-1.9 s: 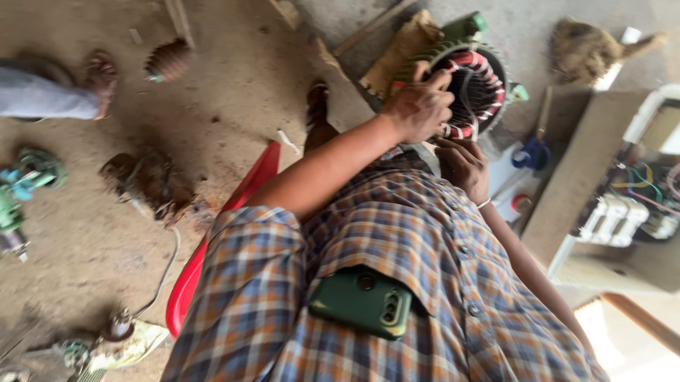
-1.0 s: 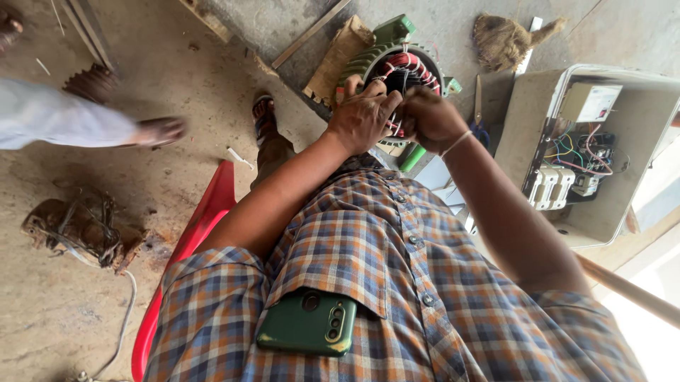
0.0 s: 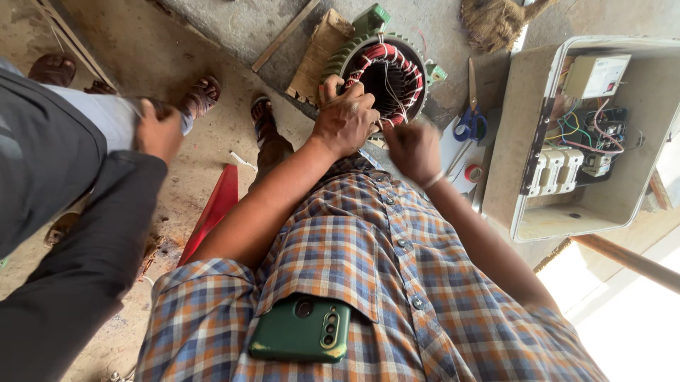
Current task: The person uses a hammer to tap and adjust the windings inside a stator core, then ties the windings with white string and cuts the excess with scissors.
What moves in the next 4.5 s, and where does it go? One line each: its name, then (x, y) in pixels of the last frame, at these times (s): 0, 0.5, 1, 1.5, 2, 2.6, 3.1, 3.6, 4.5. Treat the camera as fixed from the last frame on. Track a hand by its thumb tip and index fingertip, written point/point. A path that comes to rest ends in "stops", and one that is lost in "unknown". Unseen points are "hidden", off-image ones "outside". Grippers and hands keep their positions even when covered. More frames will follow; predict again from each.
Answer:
green motor stator with red windings: (379, 79) (381, 78) (381, 82) (382, 83) (375, 89) (367, 99) (368, 95) stops
mallet with green handle: (407, 157) (407, 157) (407, 157) (407, 157) (424, 137) (399, 178) (384, 180) (425, 123) (417, 138)
white binding string: (389, 119) (389, 122) (394, 138) (393, 111) (399, 121) (384, 125) (385, 124) (382, 144) (379, 147)
left hand: (374, 124)/(367, 124) (378, 124)/(372, 124) (382, 133)/(369, 125) (386, 129)/(384, 103) (373, 111)/(397, 100) (370, 120)/(397, 96) (375, 99)/(406, 86) (381, 198)/(395, 169) (363, 178)/(382, 167)
right hand: (383, 124)/(395, 144) (386, 136)/(388, 150) (396, 120)/(402, 116) (405, 102)/(408, 123) (423, 133)/(433, 136) (387, 185)/(392, 176) (371, 173)/(382, 156) (420, 146)/(424, 145) (404, 155)/(406, 150)

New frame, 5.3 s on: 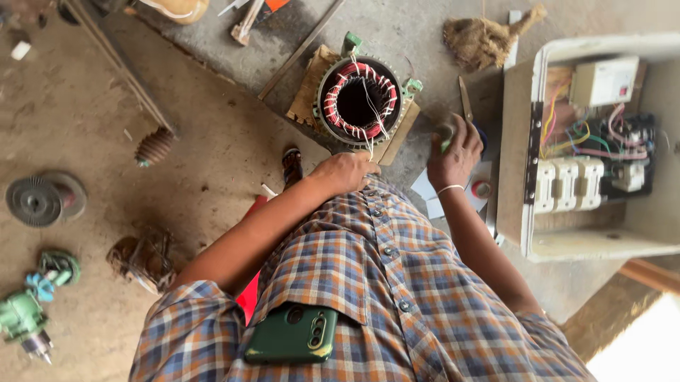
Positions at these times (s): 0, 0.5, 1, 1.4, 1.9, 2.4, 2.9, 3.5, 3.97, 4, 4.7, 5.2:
green motor stator with red windings: (359, 101) (359, 101) (359, 101) (359, 101) (361, 99) (362, 99) (363, 98) (361, 97) (354, 103) (354, 104) (334, 109) (333, 105)
mallet with green handle: (444, 136) (423, 159) (423, 159) (423, 159) hidden hidden hidden hidden hidden hidden (383, 169) (352, 149)
white binding string: (370, 145) (374, 142) (378, 141) (368, 136) (372, 137) (378, 137) (381, 141) (378, 129) (382, 117) (384, 117) (351, 127) (351, 124)
long white lead wire: (370, 95) (383, 84) (413, 38) (406, 33) stops
left hand: (364, 183)/(377, 173) (378, 178)/(385, 167) (379, 165)/(390, 164) (383, 165)/(377, 163) (366, 133)/(366, 122) (374, 136)/(364, 133) (362, 127)/(363, 134) (363, 130)/(361, 135) (377, 122)/(378, 124) (376, 118)/(377, 119) (343, 118)/(343, 115) (346, 112)/(347, 108)
right hand: (429, 137)/(443, 121) (413, 102)/(407, 96) (413, 44)/(389, 36) (379, 139)/(375, 133) (389, 148)/(381, 147) (391, 156)/(381, 152) (384, 124)/(389, 120) (381, 139)/(383, 127) (393, 128)/(398, 110) (399, 130)/(404, 111) (375, 185)/(364, 181) (351, 181)/(335, 171)

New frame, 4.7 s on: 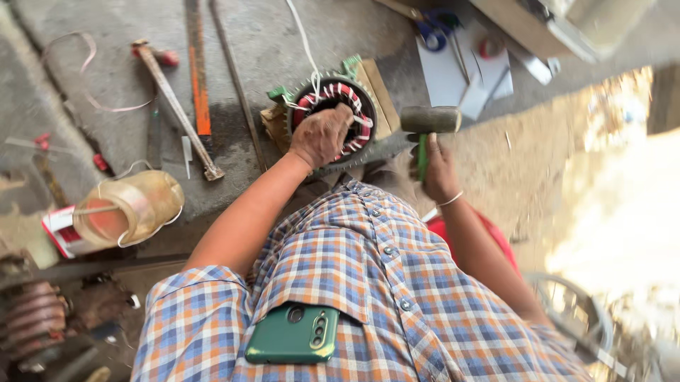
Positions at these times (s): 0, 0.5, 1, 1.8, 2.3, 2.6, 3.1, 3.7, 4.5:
green motor stator with red windings: (331, 120) (327, 120) (331, 121) (344, 112) (344, 112) (347, 105) stops
mallet with green handle: (428, 127) (396, 149) (424, 158) (454, 101) (347, 16) (404, 32) (383, 94) (387, 129) (427, 72)
white binding string: (361, 121) (359, 119) (362, 120) (375, 116) (383, 113) (380, 127) (387, 138) (383, 139) (378, 140)
left hand: (348, 123)/(346, 120) (345, 117)/(342, 112) (347, 118)/(344, 113) (390, 127)/(399, 119) (419, 122)/(416, 122) (395, 152)/(395, 151) (404, 154)/(402, 147) (405, 154)/(403, 145) (394, 161)/(391, 160)
right hand: (426, 134)/(414, 140) (409, 157)/(389, 162) (404, 163)/(397, 156) (446, 116)/(447, 110) (356, 38)/(364, 12) (395, 55)/(405, 35) (401, 115)/(394, 111) (406, 137)/(405, 134) (394, 112)/(383, 109)

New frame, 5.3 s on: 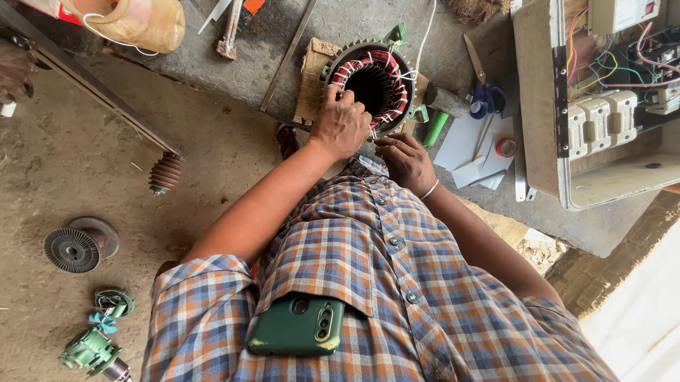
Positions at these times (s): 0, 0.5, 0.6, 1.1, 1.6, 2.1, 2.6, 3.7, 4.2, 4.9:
white binding string: (374, 135) (374, 134) (375, 134) (387, 137) (388, 136) (381, 116) (381, 114) hidden (388, 125) (393, 123)
left hand: (366, 123)/(355, 124) (374, 129)/(361, 124) (377, 129)/(363, 124) (380, 128)/(369, 123) (382, 127)/(370, 118) (376, 123)/(366, 118) (370, 119)/(362, 118) (371, 121)/(366, 125) (384, 118)/(377, 116) (383, 118)/(378, 119)
right hand: (381, 157)/(377, 150) (385, 160)/(378, 152) (388, 157)/(380, 147) (392, 117)/(405, 114) (384, 109)/(397, 111) (384, 92)/(381, 89) (376, 102)/(380, 94) (371, 96)/(377, 97) (387, 113)/(400, 120) (393, 131)/(399, 139)

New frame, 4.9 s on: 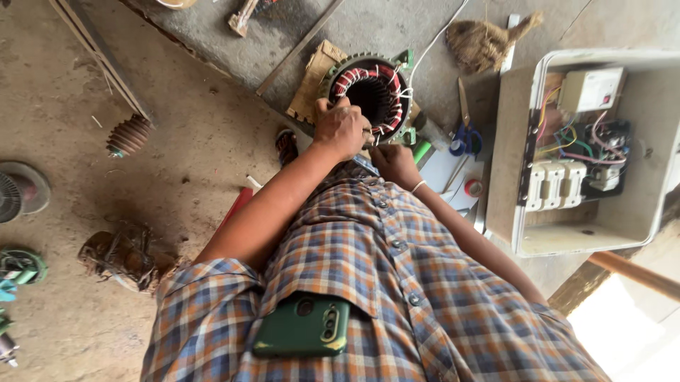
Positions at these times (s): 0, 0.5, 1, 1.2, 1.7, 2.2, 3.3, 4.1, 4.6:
mallet with green handle: (429, 137) (429, 137) (429, 137) (429, 137) (429, 137) (433, 145) (473, 142) (412, 99) (435, 98)
white binding string: (376, 140) (384, 140) (388, 139) (383, 137) (383, 121) (381, 131) hidden (386, 154) (387, 153)
left hand: (369, 132)/(364, 132) (377, 130)/(366, 133) (378, 130)/(367, 131) (375, 129)/(366, 131) (369, 105)/(363, 111) (366, 111)/(368, 115) (393, 146)/(386, 147) (389, 182)/(382, 175) (388, 182)/(382, 173)
right hand: (375, 148)/(378, 157) (388, 121)/(393, 119) (384, 123)/(394, 124) (386, 113)/(390, 103) (417, 121)/(432, 109) (422, 151)/(439, 149) (460, 155)/(455, 152) (392, 125)/(396, 126) (399, 132)/(410, 124)

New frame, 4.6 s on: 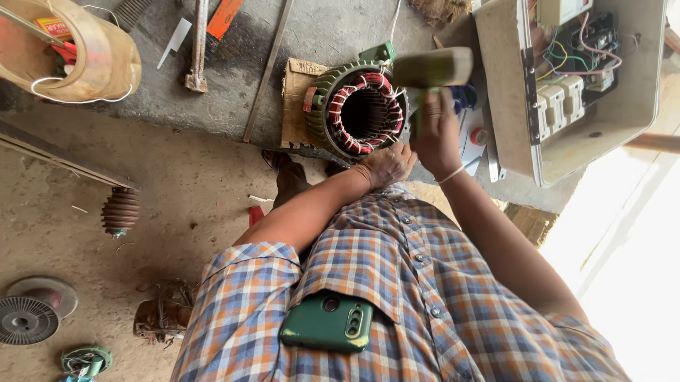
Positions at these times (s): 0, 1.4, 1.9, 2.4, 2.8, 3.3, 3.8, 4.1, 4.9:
mallet with green handle: (430, 74) (383, 117) (380, 101) (373, 99) (379, 114) (379, 99) (411, 108) (389, 117) (432, 111)
white binding string: (393, 138) hidden (390, 135) (387, 135) (388, 139) (383, 128) (380, 124) (376, 124) (367, 125)
left hand: (405, 166)/(396, 159) (401, 165)/(391, 165) (407, 163)/(401, 154) (406, 163)/(399, 153) (401, 163)/(396, 153) (405, 150)/(397, 145) (399, 147)/(395, 141) (391, 145)/(384, 141) (389, 151)/(384, 148)
right hand: (405, 121)/(412, 108) (392, 131)/(403, 121) (387, 126)/(402, 113) (387, 126)/(399, 110) (391, 122)/(397, 116) (393, 125)/(405, 110) (408, 128)/(416, 101) (399, 127)/(406, 107) (388, 114)/(388, 111)

